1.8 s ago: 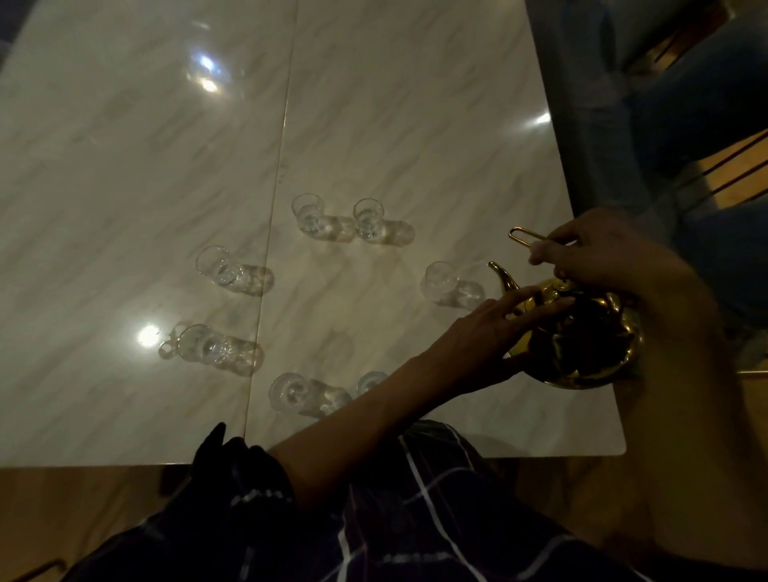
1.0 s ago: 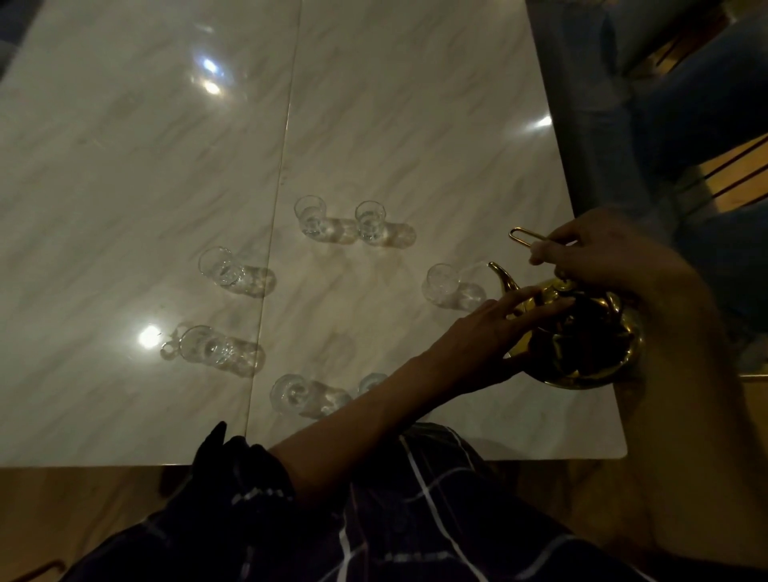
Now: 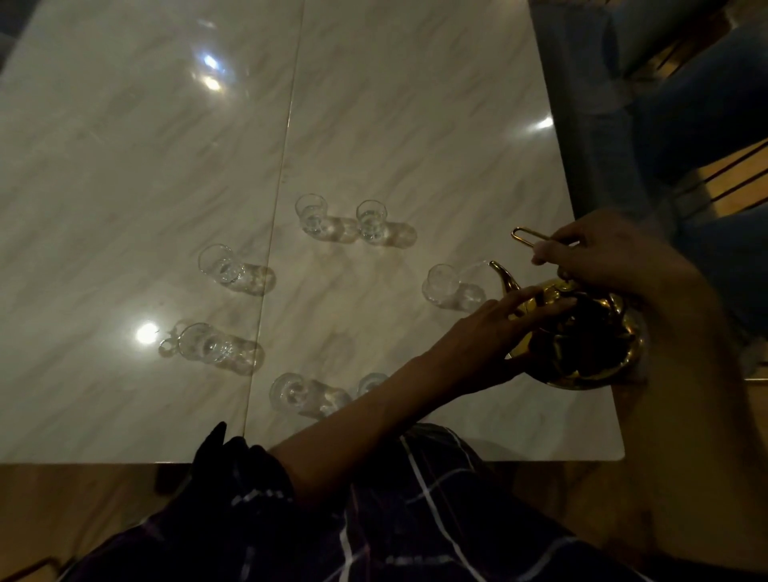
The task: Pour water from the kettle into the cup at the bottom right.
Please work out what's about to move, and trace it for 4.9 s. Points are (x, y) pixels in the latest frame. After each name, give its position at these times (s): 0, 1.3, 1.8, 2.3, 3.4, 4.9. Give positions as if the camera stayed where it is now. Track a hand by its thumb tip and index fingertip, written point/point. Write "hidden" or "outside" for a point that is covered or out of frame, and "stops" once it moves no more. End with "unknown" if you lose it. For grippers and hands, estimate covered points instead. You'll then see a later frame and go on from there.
gold metal kettle: (580, 334) (527, 357) (528, 440) (550, 478) (580, 491) (582, 489)
left hand: (532, 354)/(558, 295) (493, 387)/(520, 325) (485, 465)/(525, 405) (496, 490)/(542, 430) (520, 497)/(572, 437) (523, 494)/(570, 435)
right hand: (533, 242)/(530, 260) (510, 278)/(500, 289) (514, 353)/(503, 361) (531, 372)/(524, 382) (557, 373)/(552, 384) (558, 370)/(552, 384)

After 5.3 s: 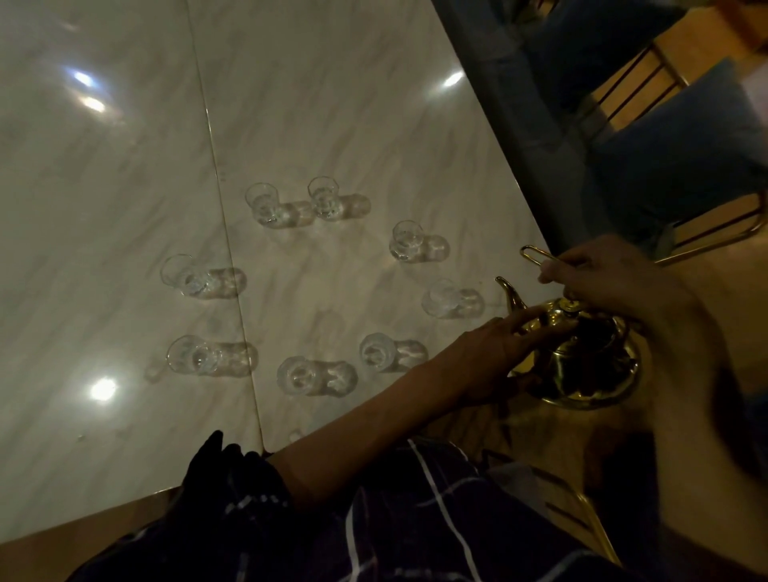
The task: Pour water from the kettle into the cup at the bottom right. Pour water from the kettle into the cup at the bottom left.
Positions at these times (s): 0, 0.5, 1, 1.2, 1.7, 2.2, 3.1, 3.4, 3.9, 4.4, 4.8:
gold metal kettle: (578, 353) (571, 349) (570, 346) (569, 345) (567, 344) (553, 346) (489, 378) (462, 414) (465, 442) (477, 461) (479, 467)
left hand: (535, 375)/(559, 317) (528, 373)/(552, 314) (527, 369)/(549, 312) (526, 369)/(549, 312) (528, 366)/(552, 310) (514, 371)/(540, 314) (463, 402)/(485, 346) (436, 431)/(460, 377) (438, 456)/(453, 398) (450, 473)/(467, 412) (448, 478)/(466, 417)
right hand: (538, 265)/(536, 278) (531, 263)/(530, 275) (532, 259)/(528, 272) (530, 259)/(528, 273) (531, 259)/(528, 271) (519, 266)/(515, 279) (463, 309)/(458, 321) (432, 335)/(426, 349) (415, 353)/(416, 366) (423, 363)/(430, 376) (421, 367)/(430, 379)

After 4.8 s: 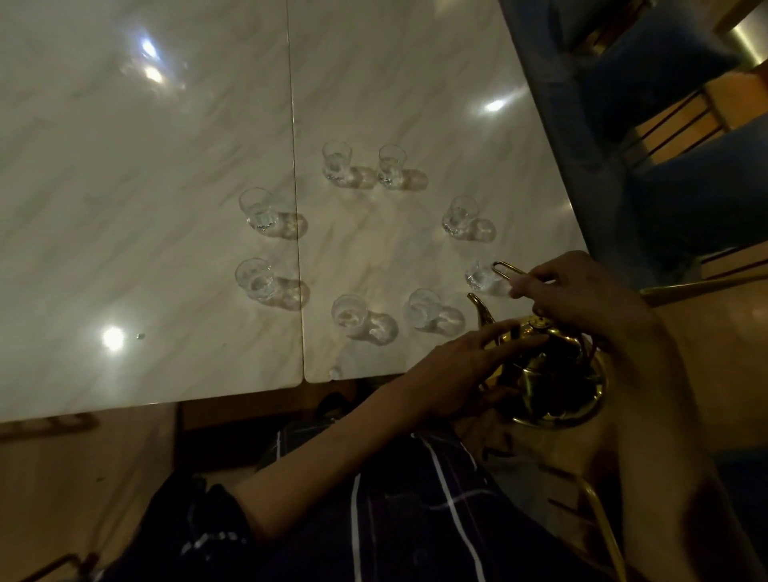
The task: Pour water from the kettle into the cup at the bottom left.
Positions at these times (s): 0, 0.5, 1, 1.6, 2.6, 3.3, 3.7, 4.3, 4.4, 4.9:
gold metal kettle: (546, 371) (543, 367) (539, 360) (541, 351) (546, 351) stops
left hand: (510, 386)/(536, 332) (509, 380)/(534, 327) (504, 376)/(529, 321) (508, 367)/(532, 313) (514, 365)/(538, 313) stops
right hand: (507, 275)/(509, 292) (503, 271)/(506, 291) (498, 266)/(502, 285) (501, 258)/(505, 277) (508, 258)/(509, 277) stops

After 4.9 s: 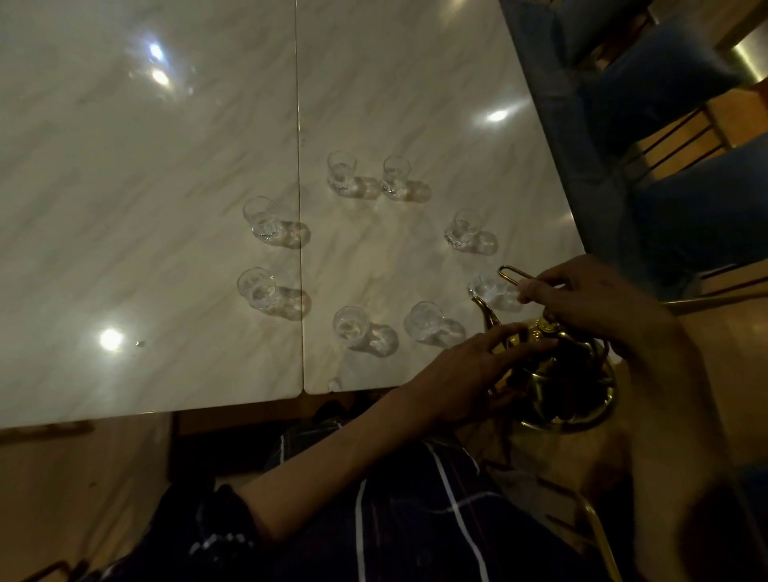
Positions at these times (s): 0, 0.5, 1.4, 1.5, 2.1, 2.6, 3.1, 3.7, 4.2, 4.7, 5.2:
gold metal kettle: (554, 374) (547, 372) (454, 370) (446, 371) (440, 370) (455, 372) (456, 368) (456, 359) (461, 357) (466, 362) (466, 363)
left hand: (519, 386)/(545, 335) (514, 385)/(540, 331) (435, 396)/(453, 346) (427, 396)/(443, 344) (418, 394)/(426, 336) (429, 398)/(437, 335) (429, 395)/(439, 331) (428, 385)/(438, 322) (432, 384)/(443, 322) (437, 388)/(448, 324) (437, 389)/(448, 326)
right hand: (517, 279)/(516, 299) (511, 278)/(512, 298) (431, 313)/(432, 320) (416, 311)/(416, 315) (382, 302)/(380, 298) (391, 298)/(387, 297) (392, 290)/(388, 286) (391, 283)/(387, 279) (395, 284)/(390, 277) stops

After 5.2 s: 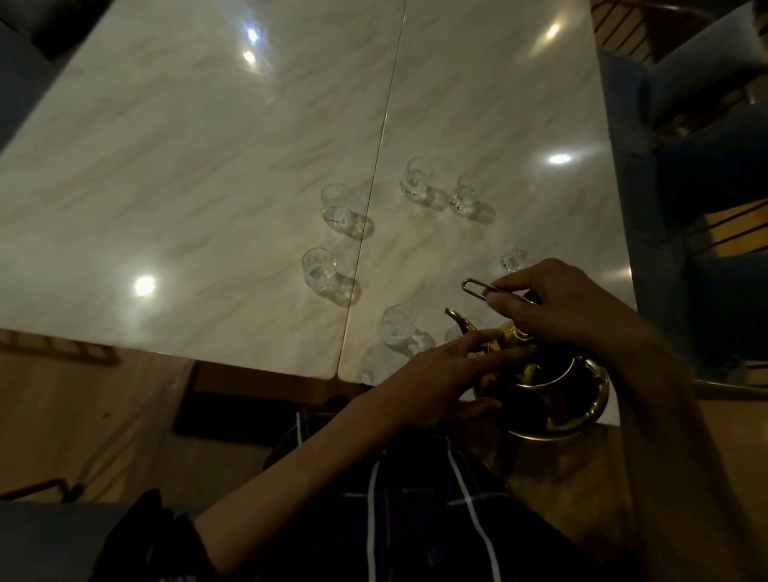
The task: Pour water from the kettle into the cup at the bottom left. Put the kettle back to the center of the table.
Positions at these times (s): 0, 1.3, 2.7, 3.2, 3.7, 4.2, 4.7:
gold metal kettle: (539, 380) (544, 377) (548, 378) (541, 381) (506, 377) (488, 342) (503, 287)
left hand: (500, 400)/(524, 341) (502, 397)/(526, 339) (507, 396)/(531, 339) (503, 401)/(526, 342) (482, 392)/(500, 343) (471, 352)/(476, 312) (477, 311)/(491, 268)
right hand: (488, 291)/(478, 285) (491, 290)/(482, 281) (494, 290)/(484, 282) (492, 293)/(481, 285) (474, 304)/(464, 297) (500, 280)/(489, 291) (523, 245)/(517, 243)

